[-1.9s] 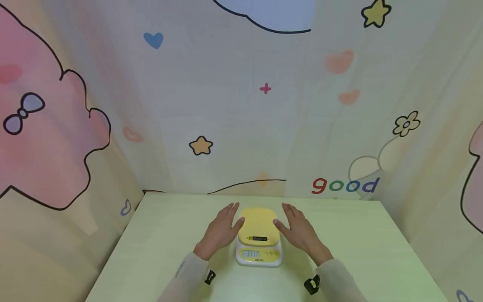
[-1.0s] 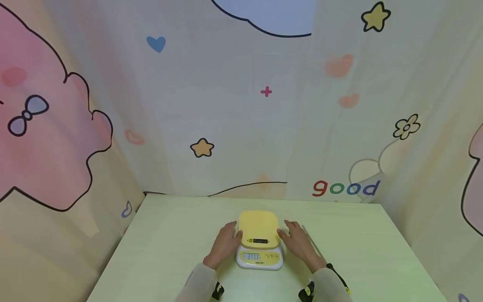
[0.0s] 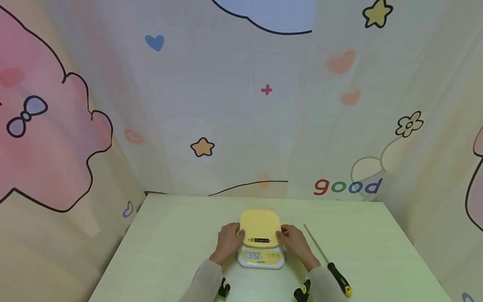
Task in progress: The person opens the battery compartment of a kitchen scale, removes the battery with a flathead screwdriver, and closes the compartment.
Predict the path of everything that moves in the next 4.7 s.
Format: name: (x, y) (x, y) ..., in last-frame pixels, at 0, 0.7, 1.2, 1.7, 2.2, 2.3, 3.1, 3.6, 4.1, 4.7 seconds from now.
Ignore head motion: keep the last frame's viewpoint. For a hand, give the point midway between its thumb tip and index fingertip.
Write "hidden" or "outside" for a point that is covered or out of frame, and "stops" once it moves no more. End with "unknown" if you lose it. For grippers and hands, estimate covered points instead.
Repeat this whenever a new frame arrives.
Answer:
yellow and white kitchen scale: (261, 239) (260, 239) (261, 238) (261, 237) (261, 231) (262, 229) (263, 215) (263, 211) (263, 213) (265, 217)
left hand: (244, 221) (243, 221) (244, 220) (244, 219) (244, 214) (244, 212) (246, 204) (246, 204) (245, 209) (246, 212)
right hand: (279, 224) (279, 224) (277, 223) (280, 222) (282, 218) (282, 217) (283, 207) (283, 206) (283, 210) (283, 215)

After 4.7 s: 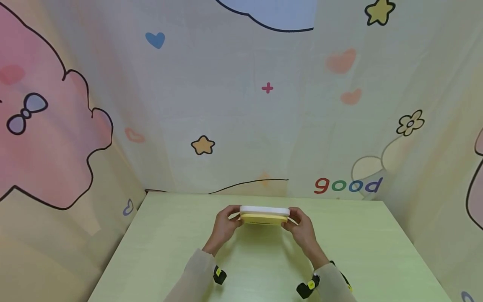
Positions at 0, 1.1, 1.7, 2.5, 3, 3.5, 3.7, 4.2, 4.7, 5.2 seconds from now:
yellow and white kitchen scale: (265, 216) (264, 229) stops
small white battery cover: hidden (254, 224) (253, 231) stops
left hand: (246, 211) (245, 220) (246, 222) (245, 225) (245, 225) (244, 214) (244, 210) (246, 206) stops
right hand: (283, 214) (285, 225) (283, 223) (284, 227) (284, 228) unknown

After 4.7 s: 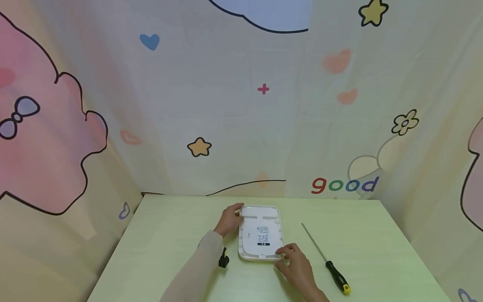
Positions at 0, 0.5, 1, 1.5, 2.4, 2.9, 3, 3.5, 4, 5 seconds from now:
small white battery cover: (251, 236) (252, 236) (253, 238) (256, 239) (259, 240) (261, 240) (261, 240) (264, 241) (265, 239) (264, 236)
left hand: (246, 207) (245, 208) (243, 210) (242, 213) (238, 218) (237, 223) (236, 224) (235, 230) (235, 234) (235, 234)
right hand: (275, 252) (278, 251) (282, 248) (287, 243) (291, 234) (290, 229) (290, 228) (289, 224) (288, 219) (283, 213)

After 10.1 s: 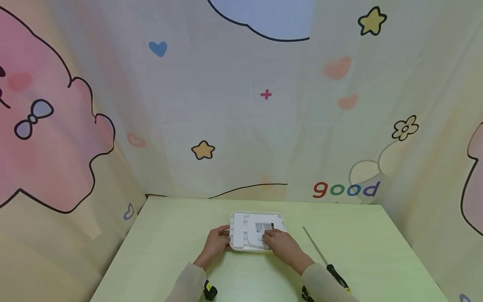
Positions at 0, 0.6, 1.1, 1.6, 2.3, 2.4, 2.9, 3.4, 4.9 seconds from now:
small white battery cover: (263, 237) (263, 236) (263, 235) (265, 231) (276, 232) (278, 231) (286, 223) (292, 218) (293, 221)
right hand: (267, 234) (267, 234) (267, 233) (268, 227) (277, 223) (279, 223) (288, 217) (296, 214) (294, 219)

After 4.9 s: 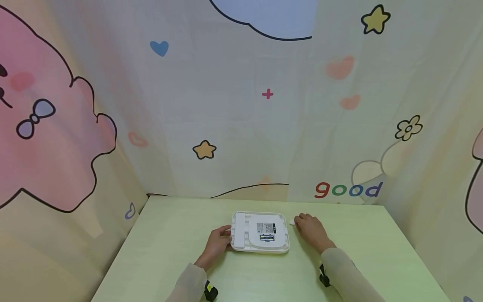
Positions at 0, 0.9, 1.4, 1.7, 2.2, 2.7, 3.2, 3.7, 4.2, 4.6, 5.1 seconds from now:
screwdriver with black and yellow handle: (329, 264) (329, 264) (329, 264) (329, 264) (329, 264) (330, 264) (330, 265) (334, 257) (336, 250) (331, 248) (328, 245)
right hand: (296, 220) (297, 218) (304, 226) (311, 234) (321, 249) (327, 259) (328, 262) (333, 256) (333, 247) (328, 243) (325, 242)

